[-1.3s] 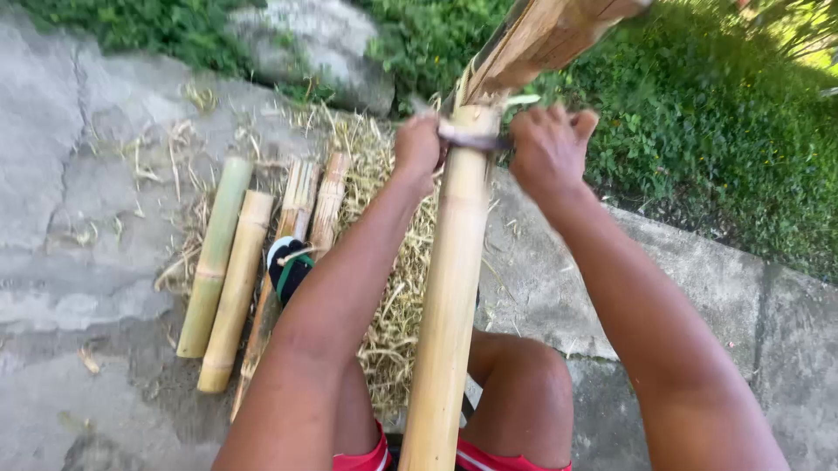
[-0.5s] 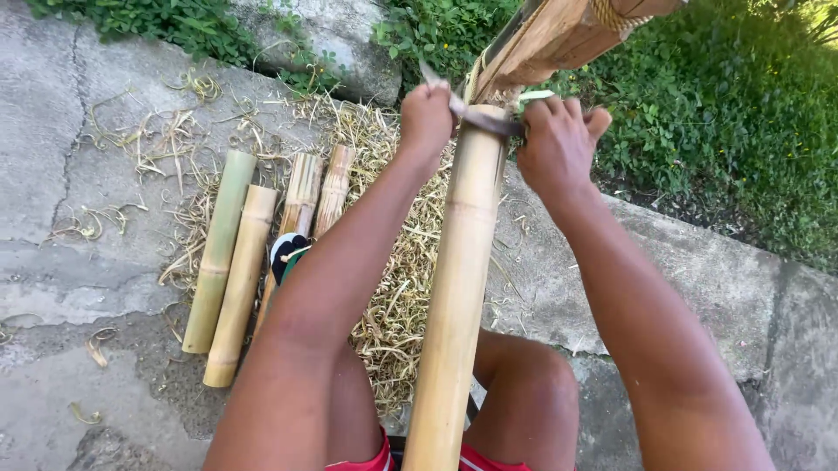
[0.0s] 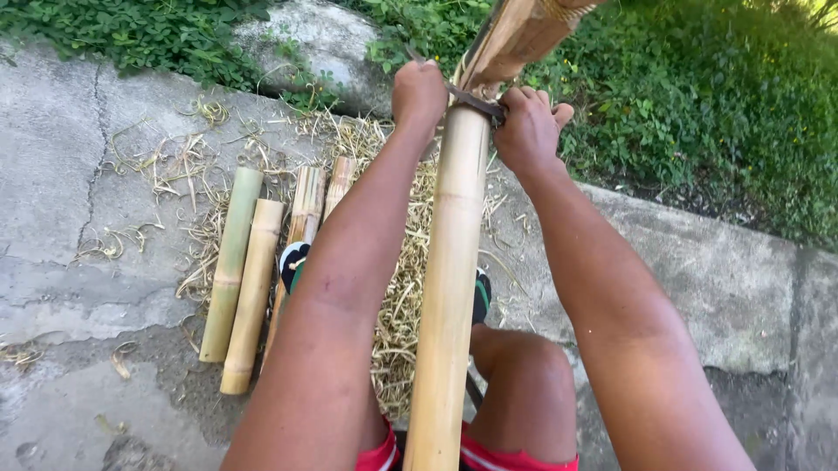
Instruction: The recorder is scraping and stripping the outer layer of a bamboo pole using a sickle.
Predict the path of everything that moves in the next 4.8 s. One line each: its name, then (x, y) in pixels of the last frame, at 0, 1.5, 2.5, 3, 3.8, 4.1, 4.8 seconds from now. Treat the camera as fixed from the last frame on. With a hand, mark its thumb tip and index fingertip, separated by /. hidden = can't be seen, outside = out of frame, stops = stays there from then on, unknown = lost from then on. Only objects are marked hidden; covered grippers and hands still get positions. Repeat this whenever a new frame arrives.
curved metal sickle: (474, 102) (485, 123) (505, 213) (512, 226) (500, 121) (486, 125) (504, 109)
thick pale scraped bamboo pole: (446, 301) (446, 301) (457, 344) (456, 347) (485, 308) stops
left hand: (429, 66)/(438, 80) (458, 66)/(462, 95) (492, 291)/(438, 238) (475, 272)/(440, 237) (466, 73)/(463, 100) (454, 80)/(461, 107) (481, 45)/(475, 65)
right hand: (510, 122)/(505, 109) (516, 136)/(512, 130) (519, 236)/(514, 232) (532, 260)/(533, 248) (540, 130)/(536, 128) (521, 149)/(516, 147) (529, 132)/(525, 124)

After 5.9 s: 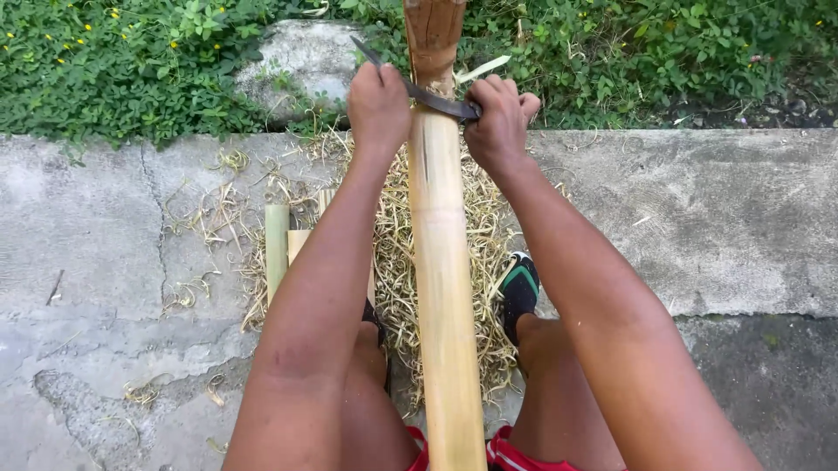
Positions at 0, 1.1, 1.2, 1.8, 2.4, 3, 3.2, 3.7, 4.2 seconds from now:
curved metal sickle: (432, 101) (433, 121) (430, 97) (440, 105) (550, 222) (640, 289) (649, 275) (656, 262) (655, 276)
thick pale scraped bamboo pole: (445, 301) (445, 301) (445, 301) (445, 301) (449, 341) outside (341, 421) (301, 328) (284, 317)
left hand: (384, 64)/(392, 88) (378, 98)/(394, 118) (375, 76)/(390, 90) (390, 73)/(400, 92) (476, 346)/(435, 307) (378, 432)/(409, 405) (351, 429)/(350, 395) (326, 362)/(297, 359) (324, 354)/(318, 351)
right hand: (477, 103)/(470, 105) (479, 105)/(478, 109) (468, 87)/(473, 87) (492, 101)/(483, 106) (552, 237)/(549, 230) (646, 322)/(647, 314) (651, 315)/(654, 307) (665, 310)/(665, 307) (655, 303)/(656, 299)

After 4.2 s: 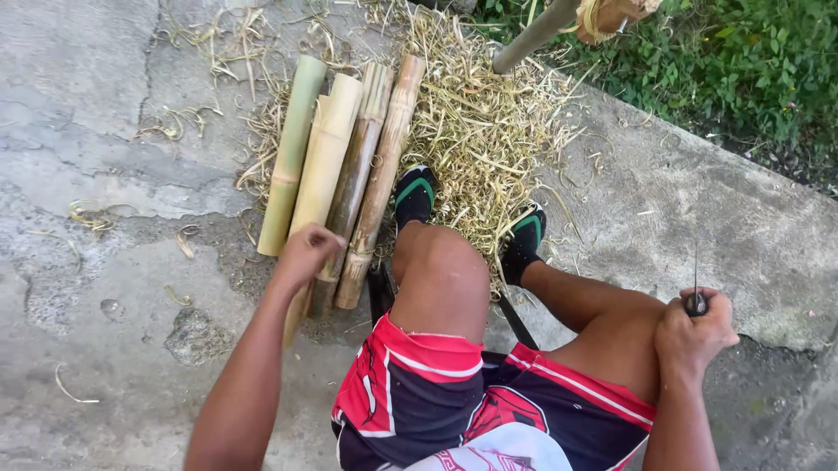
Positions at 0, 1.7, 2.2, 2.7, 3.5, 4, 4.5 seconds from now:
curved metal sickle: (695, 277) (687, 306) (679, 335) (671, 360) (682, 326) (689, 301) (663, 301)
thick pale scraped bamboo pole: (316, 203) (266, 219) stops
brown weathered bamboo pole: (354, 183) (354, 183) (321, 229) (320, 227) (320, 258) (374, 326) (465, 387)
left hand: (337, 259)/(329, 254) (543, 439)/(543, 413) (331, 263)/(298, 249) (328, 261)/(297, 251) (329, 276)/(309, 267) (397, 325)/(397, 315) (553, 396)/(521, 354)
right hand: (685, 300)/(687, 297) (659, 352)/(665, 351) unknown

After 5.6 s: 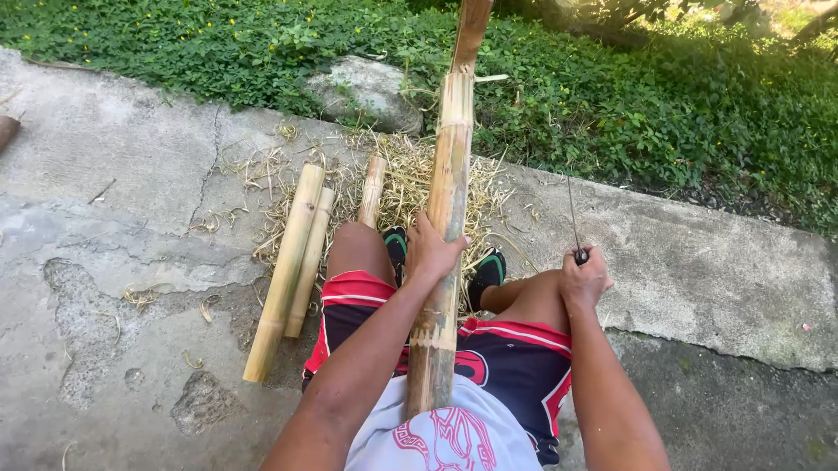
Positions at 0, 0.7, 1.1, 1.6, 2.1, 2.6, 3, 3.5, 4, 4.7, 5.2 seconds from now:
curved metal sickle: (575, 225) (481, 153) (466, 92) (470, 58) (472, 59) (471, 90) (465, 120) (454, 193) (466, 65) (460, 119) (458, 119)
brown weathered bamboo pole: (443, 249) (440, 240) (442, 227) stops
left hand: (469, 241)/(419, 212) (446, 152)/(427, 125) (443, 75)/(436, 85) (443, 42)/(436, 51) (448, 44)/(438, 52) (444, 77)/(435, 90) (440, 105)/(428, 115) (423, 186)/(415, 190) (441, 57)/(435, 54) (432, 104)/(423, 114) (429, 111)/(422, 119)
right hand: (570, 251)/(579, 248) (506, 169)/(499, 185) (479, 101)/(483, 124) (481, 62)/(489, 86) (483, 66)/(489, 88) (480, 97)/(486, 119) (475, 128)/(481, 151) (467, 201)/(477, 219) (477, 71)/(488, 93) (473, 130)/(479, 151) (471, 126)/(479, 147)

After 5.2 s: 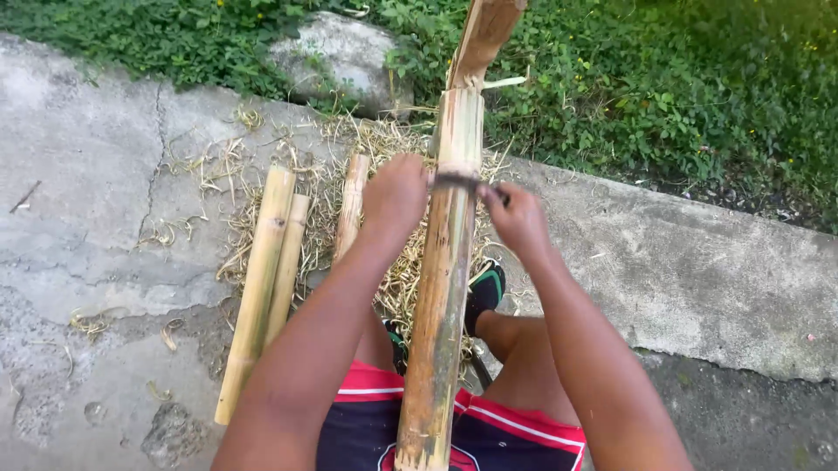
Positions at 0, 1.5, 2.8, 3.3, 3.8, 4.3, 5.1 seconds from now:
curved metal sickle: (465, 182) (463, 127) (463, 191) (463, 102) (456, 154) (439, 325) (478, 108)
left hand: (427, 175)/(418, 182) (423, 115)/(423, 122) (425, 186)/(420, 193) (428, 101)/(426, 108) (423, 153)/(416, 159) (397, 320)/(392, 326) (447, 92)/(437, 97)
right hand: (481, 192)/(489, 212) (478, 135)/(494, 151) (481, 202)/(493, 228) (480, 111)/(495, 134) (471, 162)/(491, 177) (458, 331)/(473, 342) (492, 120)/(493, 140)

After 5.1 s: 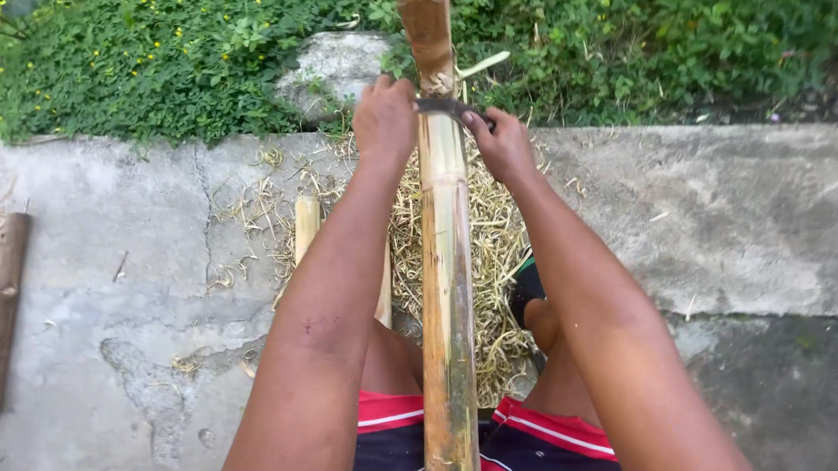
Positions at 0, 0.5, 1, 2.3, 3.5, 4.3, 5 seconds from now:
curved metal sickle: (450, 106) (459, 149) (467, 290) (466, 180) (458, 219) (465, 252) (462, 270)
left hand: (412, 100)/(406, 107) (428, 144)/(416, 149) (426, 301)/(416, 307) (416, 177)/(416, 188) (421, 217)/(412, 224) (429, 253)/(419, 260) (423, 270)/(413, 276)
right hand: (466, 115)/(477, 133) (477, 160)/(482, 178) (486, 296)/(495, 302) (485, 187)/(494, 204) (477, 226)/(493, 240) (486, 258)/(494, 265) (483, 276)/(494, 283)

